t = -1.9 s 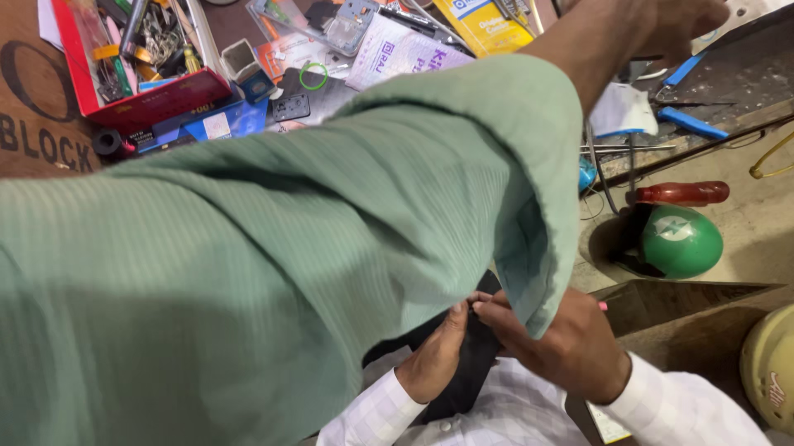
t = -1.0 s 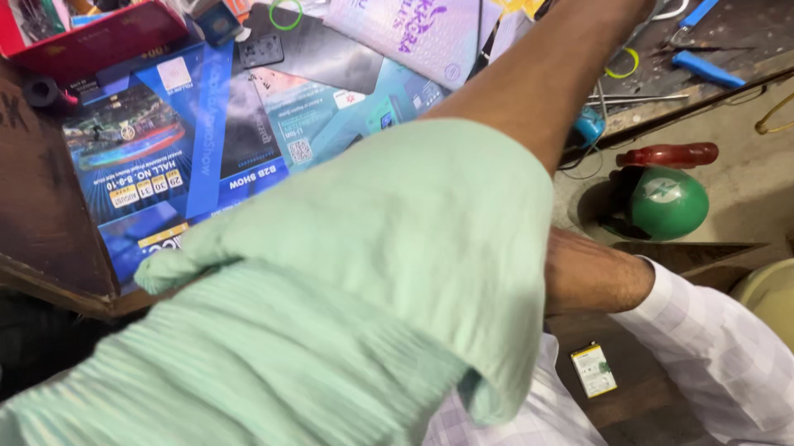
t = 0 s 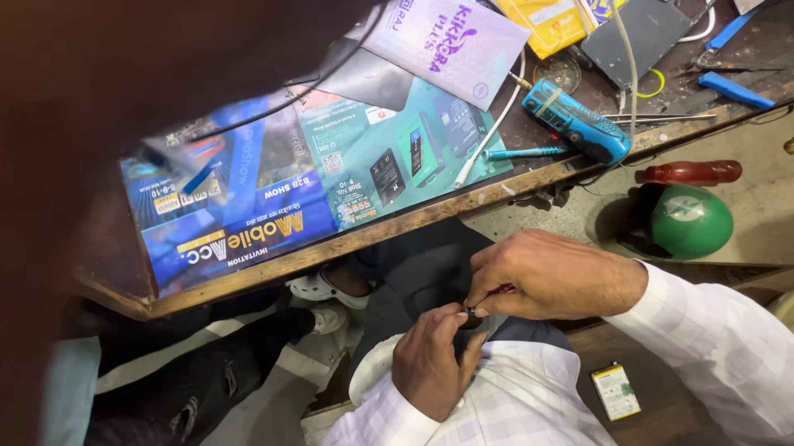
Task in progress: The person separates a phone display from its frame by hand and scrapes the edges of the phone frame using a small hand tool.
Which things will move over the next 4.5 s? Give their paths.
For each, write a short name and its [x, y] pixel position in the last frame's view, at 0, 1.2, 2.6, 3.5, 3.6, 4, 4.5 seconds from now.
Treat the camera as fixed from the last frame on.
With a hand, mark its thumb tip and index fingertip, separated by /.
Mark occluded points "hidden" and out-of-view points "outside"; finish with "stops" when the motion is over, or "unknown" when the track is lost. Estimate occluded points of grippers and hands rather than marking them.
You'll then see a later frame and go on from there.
black phone frame: [471, 317] [450, 311] [438, 331] [441, 331] [438, 331] [457, 316] [454, 313]
phone display with orange flex cable: [474, 325] [453, 319] [437, 340] [439, 343] [437, 342] [459, 324] [456, 322]
left hand: [484, 338]/[459, 313] [467, 321]/[429, 309] [471, 339]/[427, 328] [470, 340]/[428, 323] [467, 337]/[425, 321] [439, 324]/[422, 320] [437, 317]/[423, 315]
right hand: [488, 316]/[474, 308] [491, 300]/[473, 275] [464, 317]/[468, 312] [461, 316]/[457, 317] [458, 318]/[458, 319] [527, 316]/[494, 280] [501, 324]/[478, 298]

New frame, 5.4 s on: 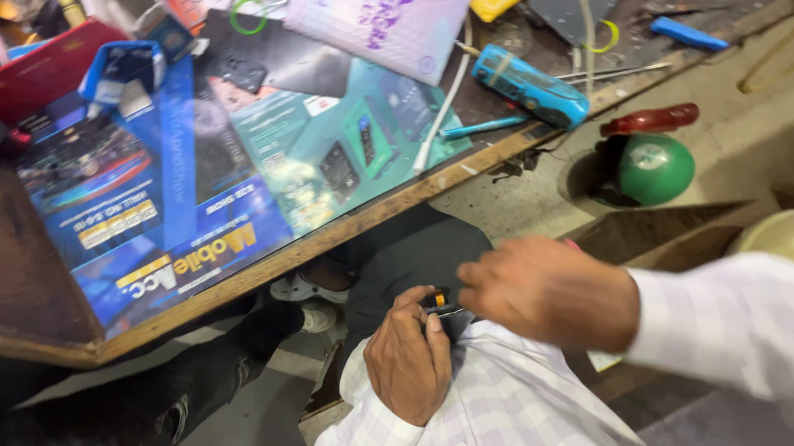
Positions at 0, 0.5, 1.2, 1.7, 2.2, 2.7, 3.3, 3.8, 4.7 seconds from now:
black phone frame: [447, 313] [458, 328] [453, 320] [452, 317] [451, 315] [448, 313] [441, 316] [412, 313] [401, 319]
phone display with orange flex cable: [453, 325] [461, 335] hidden hidden [454, 322] [451, 322] [449, 328] [419, 328] [406, 331]
left hand: [432, 315]/[421, 316] [442, 325]/[429, 309] [449, 321]/[433, 303] [448, 320]/[432, 298] [444, 325]/[431, 305] [440, 325]/[428, 308] [431, 319]/[421, 304] [397, 317]/[392, 317] [386, 308]/[363, 324]
right hand: [489, 304]/[487, 298] [465, 293]/[467, 295] [465, 305]/[468, 298] [465, 301]/[468, 302] [499, 324]/[477, 302] [483, 323]/[468, 302] [460, 312]/[456, 305] [439, 324]/[443, 316] [438, 329]/[447, 324]

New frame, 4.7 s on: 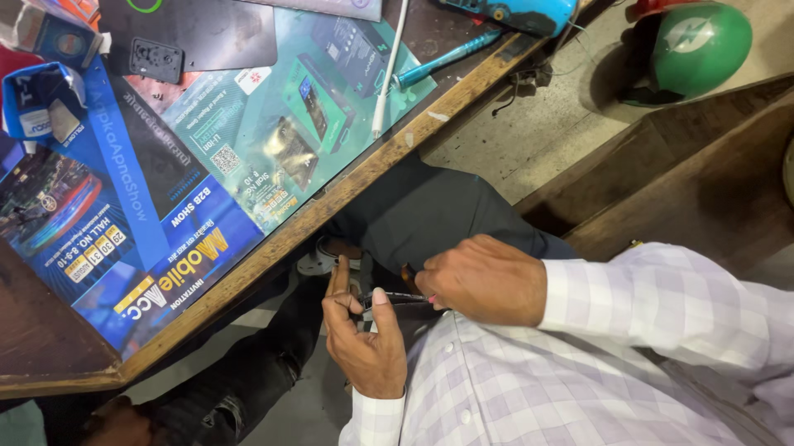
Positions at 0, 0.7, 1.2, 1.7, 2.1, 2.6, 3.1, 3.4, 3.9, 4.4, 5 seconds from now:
black phone frame: [399, 299] [397, 305] [405, 305] [371, 334] [359, 315] [367, 320] [369, 314] [366, 326] [220, 365] [144, 415] [134, 441]
phone display with orange flex cable: [407, 310] [404, 315] [400, 321] [337, 377] [324, 371] [331, 400] [341, 394] [320, 426] [396, 359] [383, 312] [307, 373]
left hand: [381, 290]/[361, 311] [372, 298]/[348, 296] [360, 293]/[312, 273] [414, 311]/[285, 319] [422, 327]/[276, 317] [310, 342]/[409, 271] [317, 351]/[399, 282] [312, 365]/[399, 283] [120, 406]/[219, 299] outside/[98, 350] outside/[53, 439]
right hand: [439, 302]/[449, 294] [455, 309]/[458, 303] [388, 158]/[371, 139] [403, 352]/[391, 329] [397, 314]/[389, 300] [395, 302]/[402, 295] [409, 324]/[408, 291] [400, 353]/[385, 341] [504, 327]/[486, 323] [493, 293]/[439, 239] [402, 338]/[372, 281]

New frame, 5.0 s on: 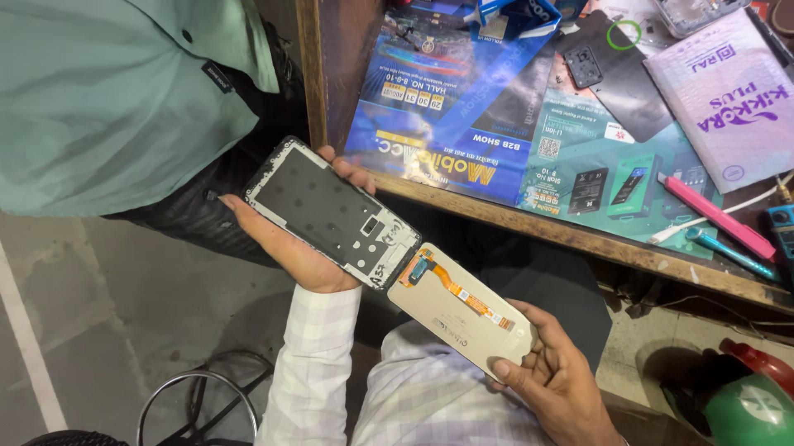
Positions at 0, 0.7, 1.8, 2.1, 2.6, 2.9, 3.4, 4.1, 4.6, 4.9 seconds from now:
black phone frame: [333, 213] [332, 227] [316, 227] [259, 223] [314, 224] [382, 247] [477, 300] [483, 277] [545, 261] [543, 267]
phone display with orange flex cable: [462, 312] [479, 311] [488, 297] [515, 293] [481, 140] [448, 169] stops
blue electric glue remover tool: [783, 235] [783, 235] [783, 235] [783, 235] [783, 235] [783, 235] [783, 235] [713, 247] outside [659, 425]
left hand: [222, 200]/[321, 156] [218, 217]/[318, 163] [193, 238]/[280, 165] [124, 255]/[213, 166] [194, 234]/[282, 163] [273, 228]/[364, 181] [394, 235]/[484, 235] [405, 207]/[501, 210] [467, 179]/[565, 193] [472, 187]/[564, 200]
right hand: [501, 364]/[504, 310] [506, 344]/[526, 303] [520, 315]/[514, 290] [533, 270]/[541, 235] [485, 210]/[523, 150] [505, 230]/[540, 175] [535, 339]/[528, 321] [670, 258]/[719, 225] outside [624, 419]/[658, 388]

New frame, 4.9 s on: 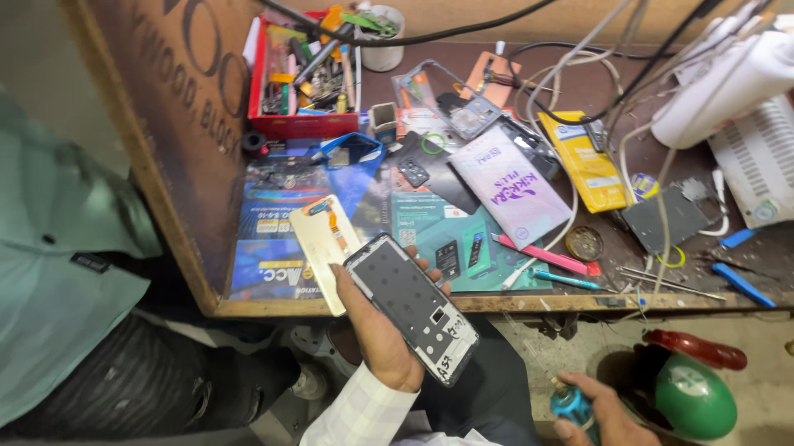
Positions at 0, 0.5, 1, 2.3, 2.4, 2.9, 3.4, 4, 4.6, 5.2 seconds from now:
black phone frame: [411, 308] [419, 318] [425, 327] [442, 347] [442, 347] [441, 370] [445, 380] [446, 384] stops
blue electric glue remover tool: [572, 404] [555, 412] [524, 362] [520, 347] [521, 346] [569, 371] [616, 388] [596, 372] [592, 371] [589, 373]
left hand: [333, 268]/[408, 252] [343, 276]/[414, 261] [350, 278]/[426, 267] [367, 288]/[452, 288] [369, 289]/[454, 289] [397, 288]/[466, 286] [417, 293]/[491, 312] [420, 295]/[496, 319] [425, 297]/[500, 320] [430, 299]/[504, 323]
right hand: [557, 411]/[572, 372] [535, 433]/[521, 369] [496, 385]/[480, 315] [487, 370]/[475, 297] [490, 370]/[476, 297] [540, 400]/[525, 338] [604, 416]/[569, 365] [601, 404]/[561, 358] [596, 407]/[559, 357] [587, 407]/[553, 356]

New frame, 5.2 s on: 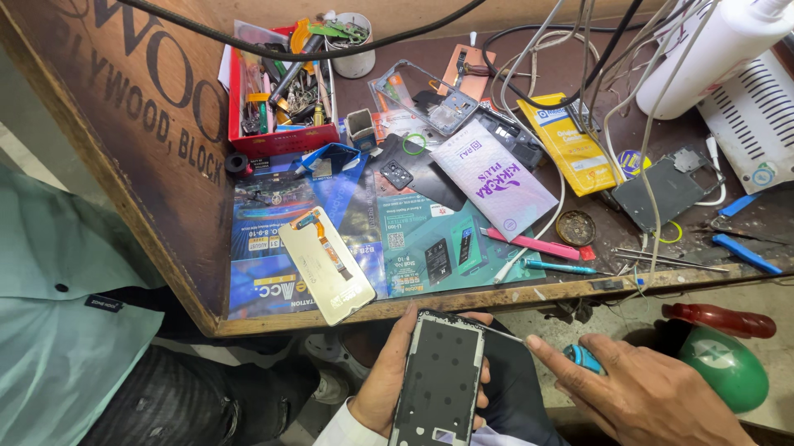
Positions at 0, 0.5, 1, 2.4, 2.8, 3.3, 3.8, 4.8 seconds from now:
black phone frame: [438, 388] [442, 385] [459, 368] [427, 327] [428, 330] [421, 324] [431, 356] [488, 409]
blue electric glue remover tool: [583, 359] [586, 360] [570, 405] [566, 444] [516, 354] [560, 412] [534, 344] [630, 385]
left hand: [411, 302]/[488, 318] [413, 301]/[489, 317] [408, 306]/[468, 291] [348, 287]/[402, 245] [347, 289]/[400, 243] [341, 289]/[393, 246] [364, 282]/[430, 261] [489, 322]/[553, 367]
right hand: [588, 393]/[547, 345] [580, 393]/[548, 341] [569, 427]/[560, 368] [558, 441]/[528, 398] [494, 383]/[476, 312] [539, 444]/[524, 380] [520, 372]/[507, 314] [633, 435]/[582, 368]

